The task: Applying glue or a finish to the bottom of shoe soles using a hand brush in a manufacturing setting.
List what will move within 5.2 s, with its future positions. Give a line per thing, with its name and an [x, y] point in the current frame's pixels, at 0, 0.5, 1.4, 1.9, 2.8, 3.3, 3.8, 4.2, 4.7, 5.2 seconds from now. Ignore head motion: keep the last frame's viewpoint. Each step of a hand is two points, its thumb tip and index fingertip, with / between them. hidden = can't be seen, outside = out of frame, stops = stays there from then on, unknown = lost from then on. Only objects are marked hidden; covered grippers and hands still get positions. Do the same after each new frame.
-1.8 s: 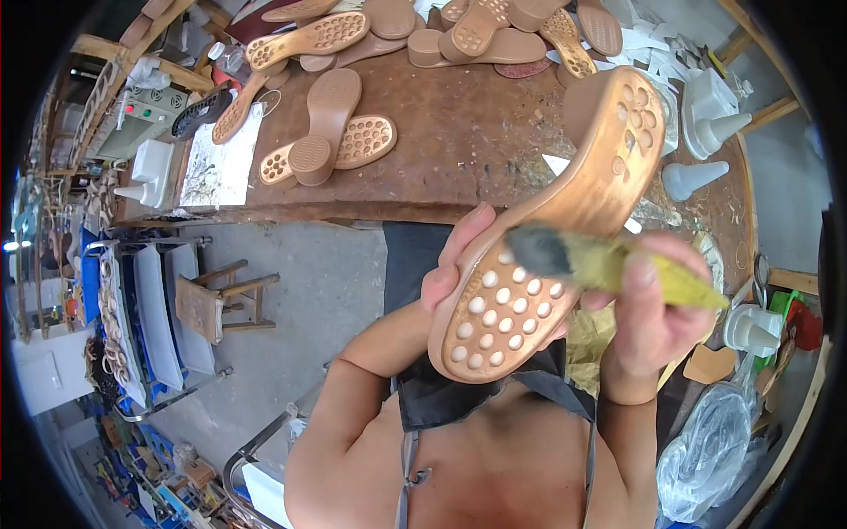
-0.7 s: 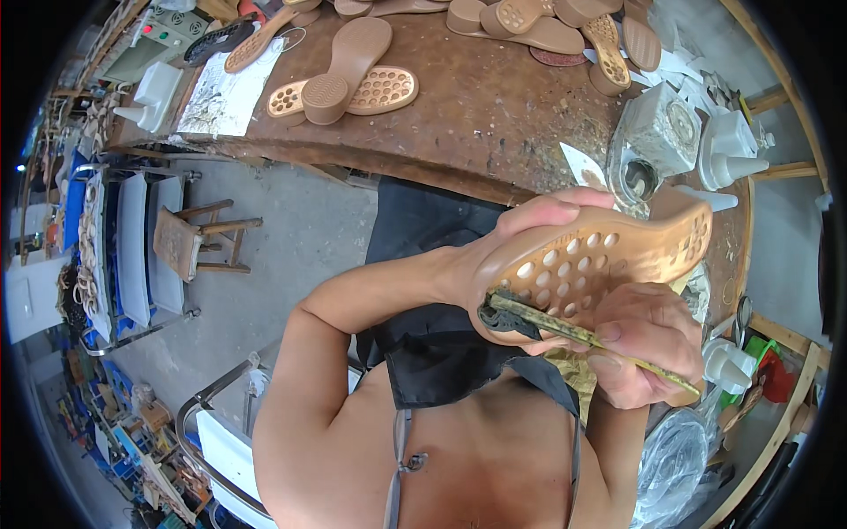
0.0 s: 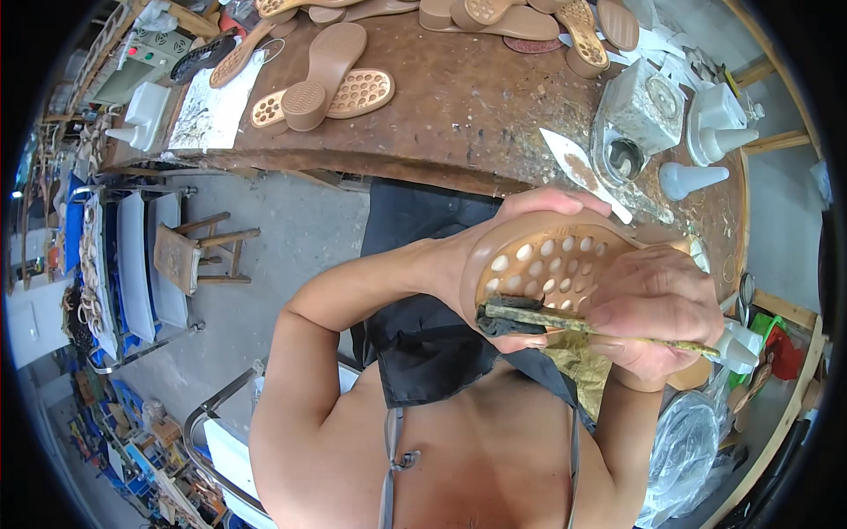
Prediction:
yellow-handled glue brush: [586, 327] [635, 207] [572, 260] [659, 166] [680, 199] [658, 170] [618, 259] [575, 309] [525, 338] [525, 320]
tan heeled shoe sole: [576, 275] [506, 201] [502, 198] [499, 227] [540, 172] [575, 202] [578, 196] [547, 172] [516, 191] [536, 233]
left hand: [529, 350]/[582, 201] [411, 150]/[525, 113] [420, 126]/[537, 122] [469, 235]/[503, 236] [497, 173]/[538, 173] [522, 210]/[566, 209] [513, 211]/[550, 189] [496, 168]/[563, 163] [471, 148]/[539, 147] [514, 182]/[563, 198]
right hand: [583, 346]/[603, 321] [661, 209]/[662, 188] [574, 265]/[589, 241] [653, 161]/[654, 159] [695, 188]/[689, 182] [678, 168]/[679, 151] [627, 265]/[645, 243] [578, 324]/[609, 296] [523, 360]/[553, 330] [511, 354]/[538, 319]

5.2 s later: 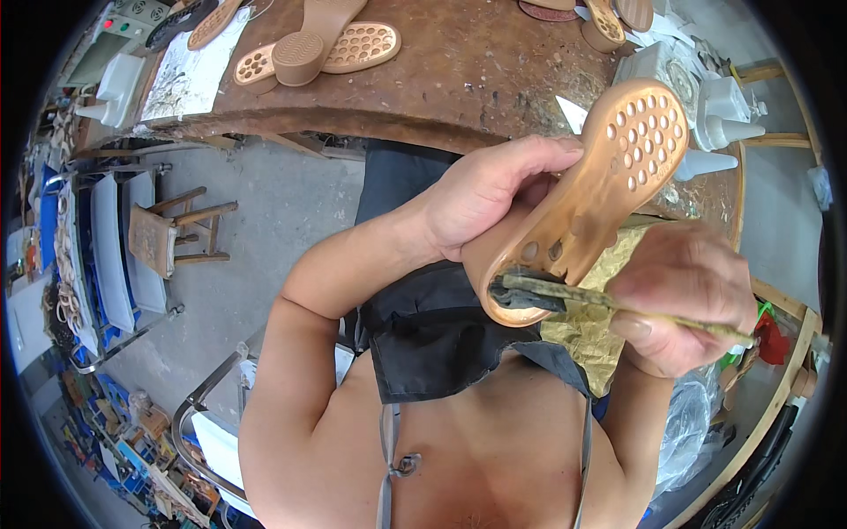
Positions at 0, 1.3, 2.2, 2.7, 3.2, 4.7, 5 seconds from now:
yellow-handled glue brush: [609, 303] [687, 167] hidden hidden hidden [641, 154] [691, 179]
tan heeled shoe sole: [589, 205] [441, 66] hidden hidden hidden hidden hidden
tan heeled shoe sole: [319, 26] [319, 26] [319, 26] [319, 26] [319, 26] [329, 15] outside
left hand: [568, 147]/[606, 169] [445, 146]/[413, 75] unknown
right hand: [595, 341]/[623, 301] [692, 166]/[687, 150] unknown

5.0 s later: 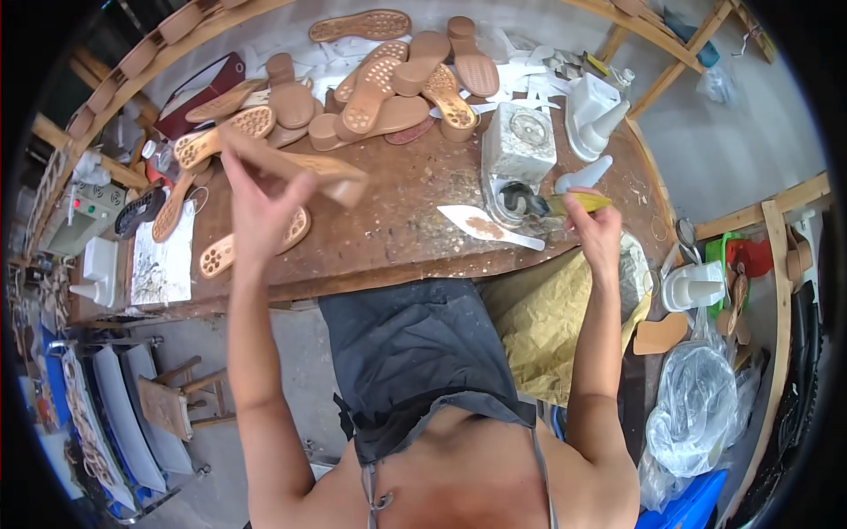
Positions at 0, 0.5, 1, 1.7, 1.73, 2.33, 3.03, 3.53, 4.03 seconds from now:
yellow-handled glue brush: [569, 204] [533, 189] [544, 198] [534, 217] [532, 218] [526, 230] [455, 317] [451, 322] [443, 362]
tan heeled shoe sole: [291, 165] [386, 222] [396, 224] [441, 274] [440, 275] [437, 274] [411, 256] [427, 270] [424, 291]
left hand: [312, 175]/[242, 137] [401, 281]/[319, 230] [415, 291]/[341, 230] [351, 284]/[426, 295] [348, 286]/[426, 296] [328, 300]/[417, 296] [326, 284]/[411, 244] [352, 269]/[416, 250] [379, 292]/[413, 236]
right hand: [569, 199]/[568, 194] [527, 189]/[530, 186] [542, 194]/[544, 191] [546, 204]/[544, 192] [545, 203]/[543, 191] [541, 224]/[540, 204] [461, 321]/[470, 290] [460, 326]/[467, 296] [444, 367]/[447, 343]

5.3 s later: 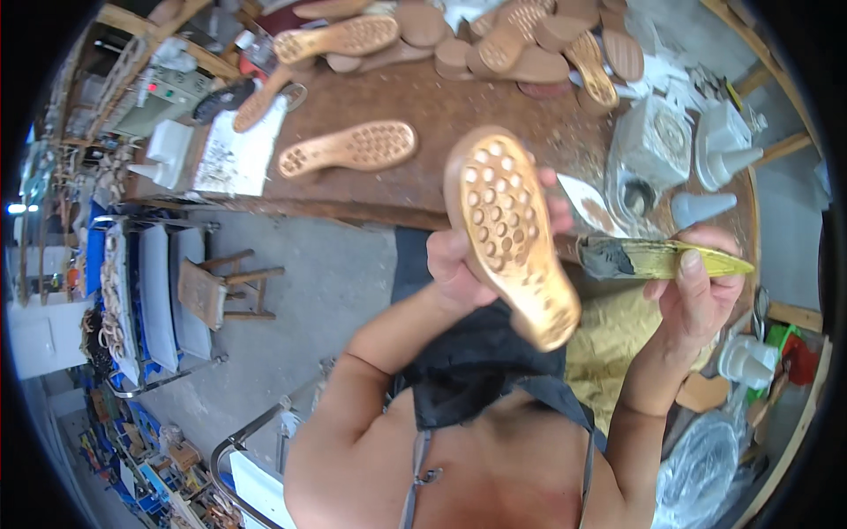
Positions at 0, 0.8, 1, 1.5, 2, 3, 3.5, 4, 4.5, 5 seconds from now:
yellow-handled glue brush: [659, 259] [552, 298] [560, 306] [673, 209] [663, 200] [659, 236] [644, 292] [603, 353] [575, 371] [541, 414]
tan heeled shoe sole: [513, 238] [509, 263] [517, 262] [519, 269] [519, 233] [589, 262] [598, 256] [583, 247] [559, 263] [558, 295]
left hand: [477, 245]/[533, 159] [404, 220]/[543, 178] [424, 214]/[549, 179] [479, 268]/[535, 270] [495, 242]/[523, 240] [540, 270]/[586, 271] [549, 269]/[593, 261] [536, 236]/[592, 231] [515, 223]/[580, 228] [531, 247]/[580, 262]
right hand: [681, 265]/[679, 239] [550, 305]/[563, 278] [557, 311]/[571, 288] [675, 202]/[674, 200] [659, 194]/[659, 192] [677, 230]/[677, 212] [651, 296]/[661, 278] [608, 358]/[628, 341] [578, 380]/[599, 360] [544, 417]/[546, 399]

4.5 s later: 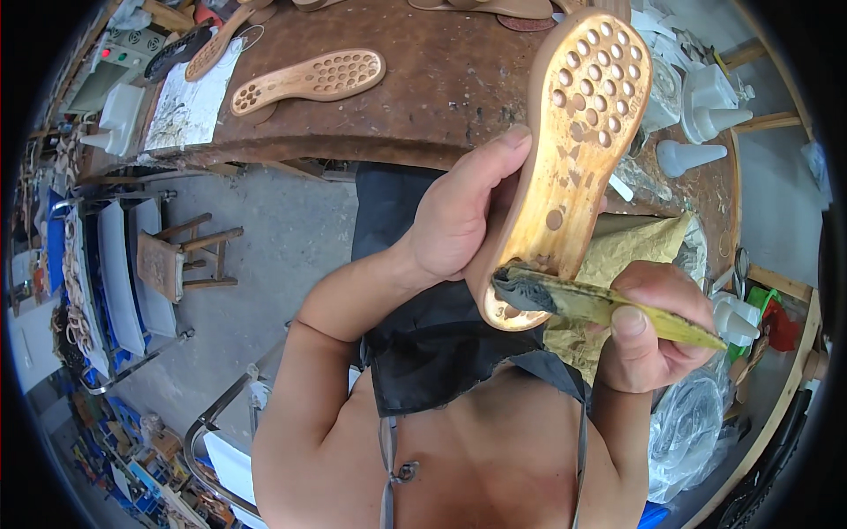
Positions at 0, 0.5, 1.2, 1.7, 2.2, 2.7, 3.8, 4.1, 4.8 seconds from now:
yellow-handled glue brush: [598, 304] [567, 358] [663, 235] [660, 174] [667, 141] [676, 150] [648, 144] [643, 139] [666, 162]
tan heeled shoe sole: [566, 179] [561, 220] [548, 227] [424, 111] hidden hidden hidden hidden hidden
tan heeled shoe sole: [307, 79] [307, 79] [307, 79] [307, 79] [307, 79] [307, 79] [423, 94] [422, 103] [490, 116]
left hand: [518, 125]/[587, 144] [532, 160]/[583, 185] [532, 164]/[564, 193] [435, 193]/[401, 117] unknown
right hand: [603, 316]/[626, 290] [569, 362]/[577, 338] [661, 266]/[646, 232] [654, 171]/[653, 158] [666, 136]/[661, 135] [670, 140]/[667, 135] [647, 139]/[648, 137] [639, 134]/[643, 132] [665, 155]/[664, 154]

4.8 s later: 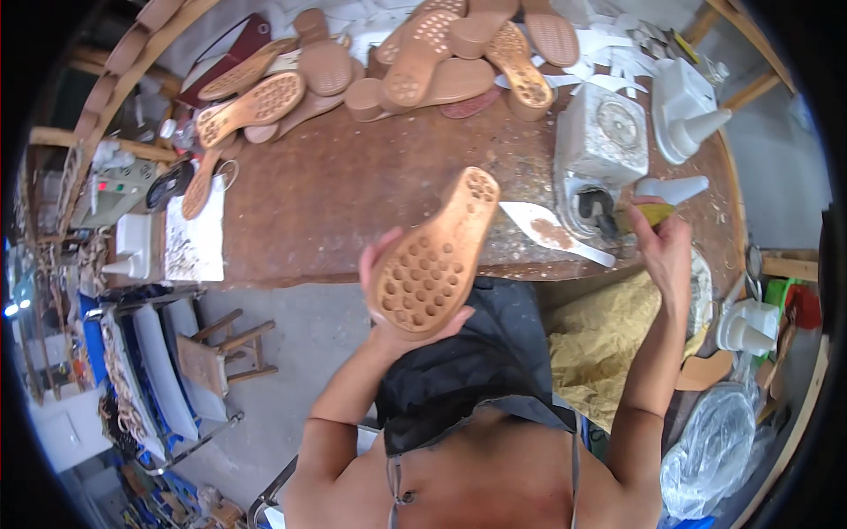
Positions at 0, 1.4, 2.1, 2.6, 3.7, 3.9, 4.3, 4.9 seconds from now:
yellow-handled glue brush: [638, 217] [619, 366] [519, 417] [533, 403] [510, 461] [509, 467] [529, 463] [517, 331]
tan heeled shoe sole: [434, 258] [495, 346] [494, 335] [497, 346] [516, 390] [511, 397] [523, 394] [441, 374]
left hand: [467, 320]/[377, 240] [359, 399]/[434, 347] [372, 322]/[495, 304] [403, 348]/[515, 307] [507, 442]/[481, 369] [501, 450]/[480, 368] [489, 455]/[515, 342] [349, 342]/[431, 269]
right hand: [635, 211]/[636, 207] [628, 368]/[650, 339] [519, 417]/[542, 401] [552, 401]/[566, 378] [510, 467]/[518, 462] [504, 467]/[508, 460] [531, 470]/[531, 463] [528, 332]/[536, 302]

